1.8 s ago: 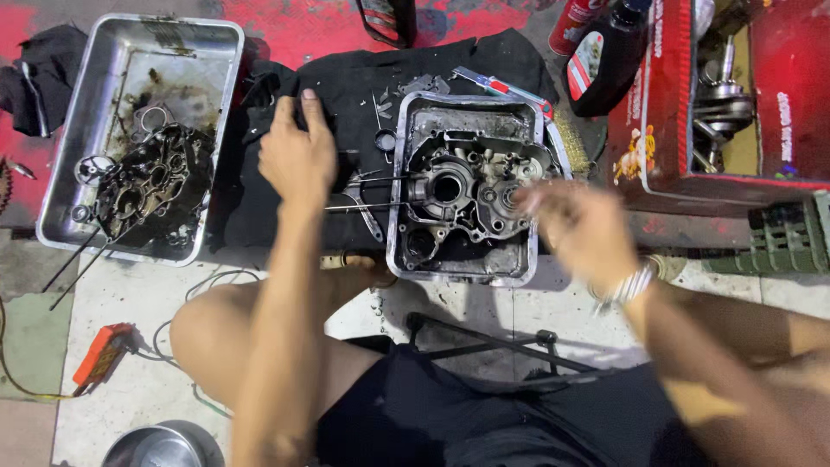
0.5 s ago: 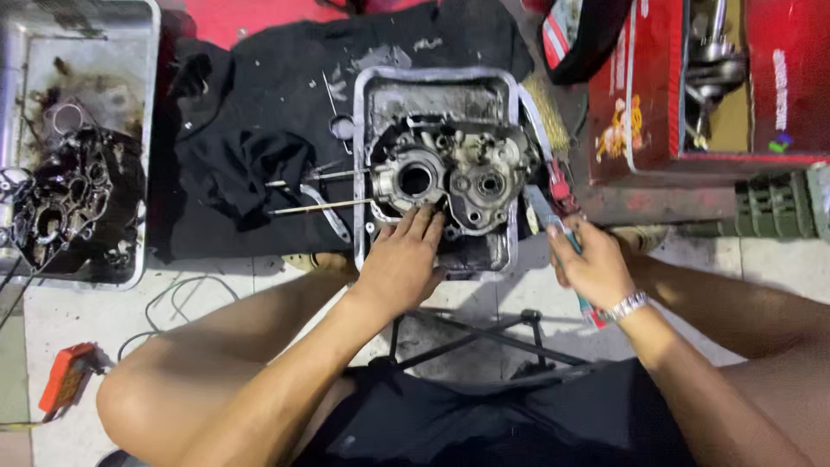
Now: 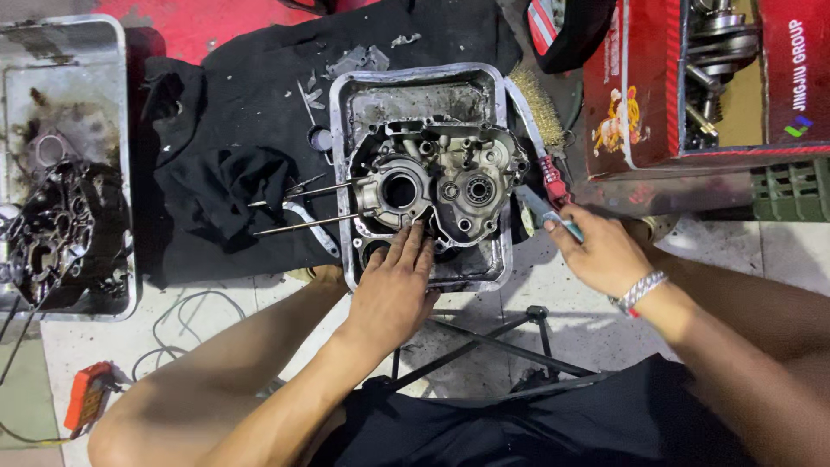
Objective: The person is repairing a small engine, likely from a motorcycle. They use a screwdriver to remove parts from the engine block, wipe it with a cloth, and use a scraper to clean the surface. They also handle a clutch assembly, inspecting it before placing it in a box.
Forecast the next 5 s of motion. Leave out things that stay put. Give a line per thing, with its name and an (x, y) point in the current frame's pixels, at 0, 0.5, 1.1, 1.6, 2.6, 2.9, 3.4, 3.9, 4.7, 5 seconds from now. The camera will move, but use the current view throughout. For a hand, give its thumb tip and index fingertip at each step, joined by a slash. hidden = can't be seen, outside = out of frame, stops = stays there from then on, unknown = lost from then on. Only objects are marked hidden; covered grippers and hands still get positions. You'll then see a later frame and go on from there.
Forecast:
teal and red utility knife: (571, 233) (552, 235) (553, 230) (547, 237) (543, 239) (545, 235) (564, 206) (570, 213) (558, 245) (544, 258)
left hand: (433, 294)/(427, 238) (431, 291)/(425, 238) (430, 290)/(423, 237) (429, 289)/(421, 237) (429, 287)/(424, 233) (430, 292)/(424, 236) (429, 293)/(425, 237) (435, 291)/(426, 236) (399, 261)/(414, 194) (444, 269)/(407, 202)
right hand: (549, 227)/(561, 223) (529, 240)/(535, 230) (539, 242)/(545, 233) (532, 248)/(538, 244) (529, 251)/(537, 255) (526, 246)/(534, 233) (542, 208)/(550, 206) (543, 217)/(552, 221) (534, 266)/(530, 232) (527, 279)/(525, 245)

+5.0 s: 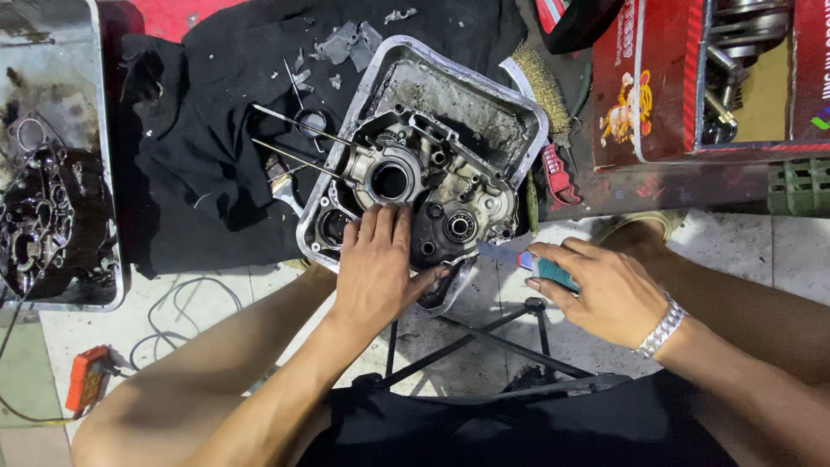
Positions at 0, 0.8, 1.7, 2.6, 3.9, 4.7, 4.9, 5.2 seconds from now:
teal and red utility knife: (552, 271) (562, 271) (585, 253) (590, 237) (604, 208) (577, 201) (561, 200) (551, 239)
silver crankcase half with two long studs: (418, 200) (421, 200) (428, 191) (426, 192) (428, 192) (433, 186) (428, 198) (417, 203)
small steel tray: (421, 175) (423, 177) (423, 177) (423, 177) (423, 177) (428, 174) (423, 184) (414, 193)
left hand: (444, 273)/(402, 200) (442, 279)/(403, 205) (442, 275)/(406, 199) (445, 273)/(407, 200) (443, 272)/(409, 197) (385, 265)/(334, 223) (388, 249)/(376, 237) (373, 242)/(364, 223)
right hand: (534, 285)/(533, 246) (547, 283)/(548, 240) (558, 268)/(551, 223) (563, 249)/(558, 210) (578, 224)/(574, 180) (579, 161)/(551, 157) (559, 173)/(537, 179) (551, 207)/(525, 212)

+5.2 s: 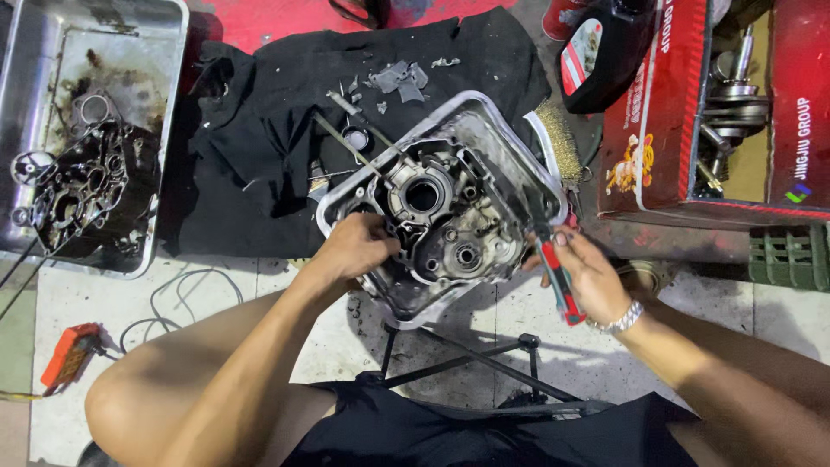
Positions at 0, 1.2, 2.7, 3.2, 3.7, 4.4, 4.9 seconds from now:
teal and red utility knife: (554, 263) (545, 252) (547, 245) (549, 266) (552, 285) (552, 305) (544, 321)
left hand: (396, 245)/(387, 230) (427, 308)/(374, 229) (428, 310)/(376, 231) (429, 309)/(378, 231) stops
right hand: (557, 235)/(533, 238) (511, 252)/(523, 246) (522, 243)/(504, 224) (532, 263)/(512, 250) (529, 291)/(509, 271) (530, 317)/(508, 294) (520, 324)/(509, 295)

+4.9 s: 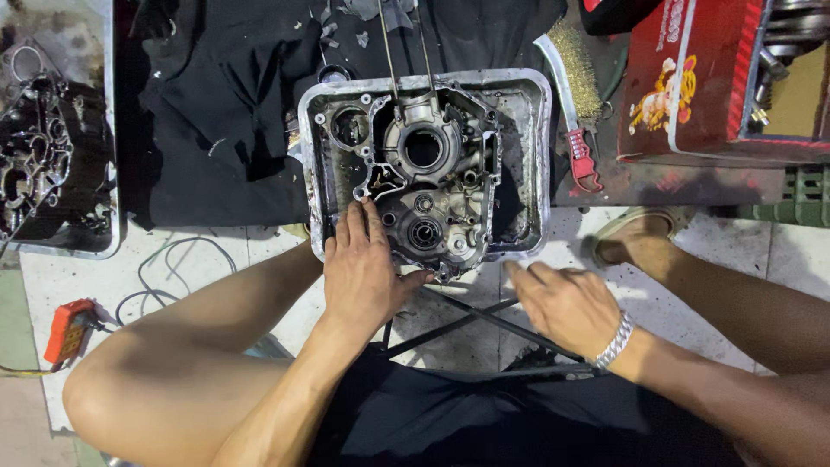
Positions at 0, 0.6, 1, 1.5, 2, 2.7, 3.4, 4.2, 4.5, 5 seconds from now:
teal and red utility knife: (551, 292) (563, 164) (562, 160) (559, 176) (545, 149) (524, 216) (447, 140) (455, 148) (451, 152) (449, 154)
silver crankcase half with two long studs: (423, 187) (425, 188) (423, 183) (425, 184) (426, 184) (426, 184) (412, 176) (433, 178) stops
left hand: (425, 279)/(360, 198) (429, 281)/(362, 195) (425, 278)/(362, 193) (429, 280)/(364, 194) (412, 250)/(346, 200) (349, 209)/(320, 201) (376, 209)/(345, 195) (396, 221)/(378, 207) stops
right hand: (524, 296)/(511, 264) (535, 154)/(544, 157) (530, 160)/(537, 161) (522, 176)/(528, 186) (514, 116)/(506, 111) (492, 203)/(494, 160) (416, 121)/(404, 81) (421, 126)/(411, 97) (419, 126)/(405, 94) (417, 141)/(400, 109)

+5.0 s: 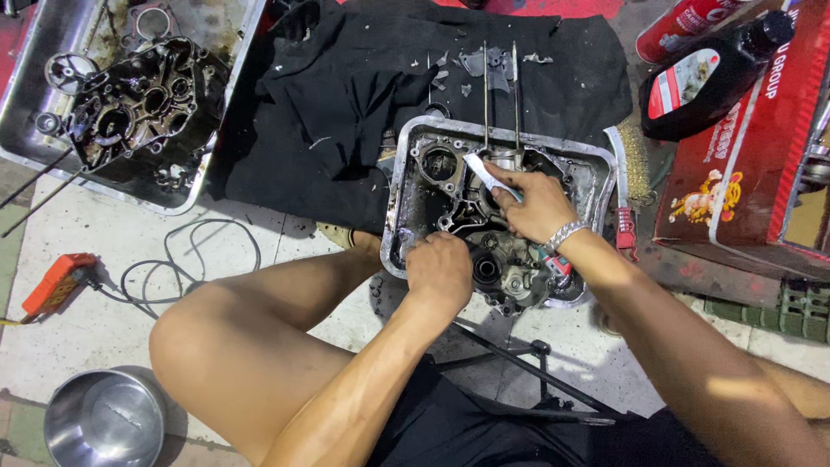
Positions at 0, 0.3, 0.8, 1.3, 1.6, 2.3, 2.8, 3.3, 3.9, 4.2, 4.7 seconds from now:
teal and red utility knife: (519, 210) (506, 220) (503, 224) (507, 226) (505, 221) (517, 219) (522, 215) (522, 207) (516, 223) (514, 216) (516, 213)
left hand: (451, 262)/(436, 242) (453, 265)/(437, 245) (458, 266)/(439, 245) (459, 266)/(441, 244) (460, 269)/(443, 245) (449, 197)/(435, 198) (456, 190)/(449, 193) (453, 180)/(444, 183) (450, 191)/(442, 195) (450, 187)/(443, 190) (453, 182)/(445, 185)
right hand: (495, 193)/(485, 164) (479, 213)/(464, 190) (495, 235)/(480, 196) (499, 241)/(476, 202) (493, 233)/(478, 194) (509, 237)/(486, 201) (517, 234)/(484, 199) (511, 224)/(482, 185) (507, 244)/(480, 201) (502, 233)/(480, 194) (503, 230)/(482, 188)

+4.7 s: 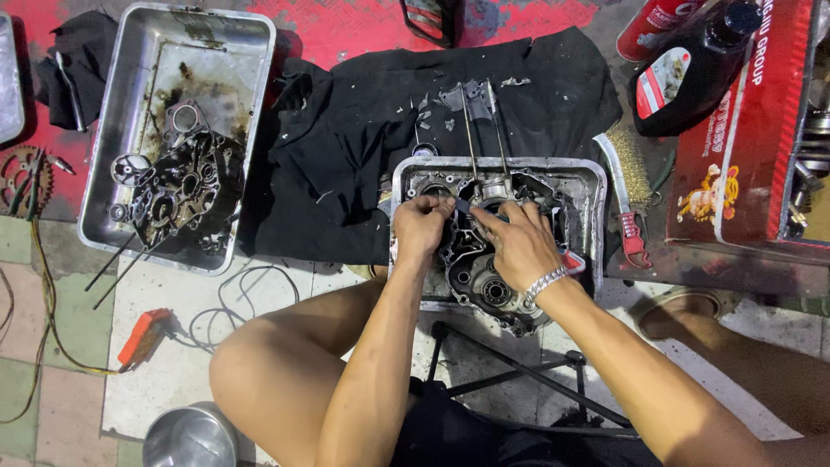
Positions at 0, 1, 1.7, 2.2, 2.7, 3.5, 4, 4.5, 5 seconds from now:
teal and red utility knife: (510, 224) (505, 232) (506, 232) (505, 229) (509, 218) (494, 272) (508, 261) (513, 247) (521, 232)
left hand: (451, 201)/(446, 205) (451, 190)/(447, 191) (450, 190)/(448, 190) (450, 186)/(447, 186) (462, 173)/(456, 183) (434, 246)/(426, 251) (448, 232)/(439, 234) (453, 228)/(445, 228) (458, 224)/(448, 226)
right hand: (500, 242)/(473, 206) (492, 240)/(472, 201) (492, 246)/(472, 201) (486, 234)/(471, 194) (489, 219)/(480, 185) (484, 288)/(460, 256) (495, 276)/(469, 242) (506, 264)/(477, 233) (524, 250)/(483, 226)

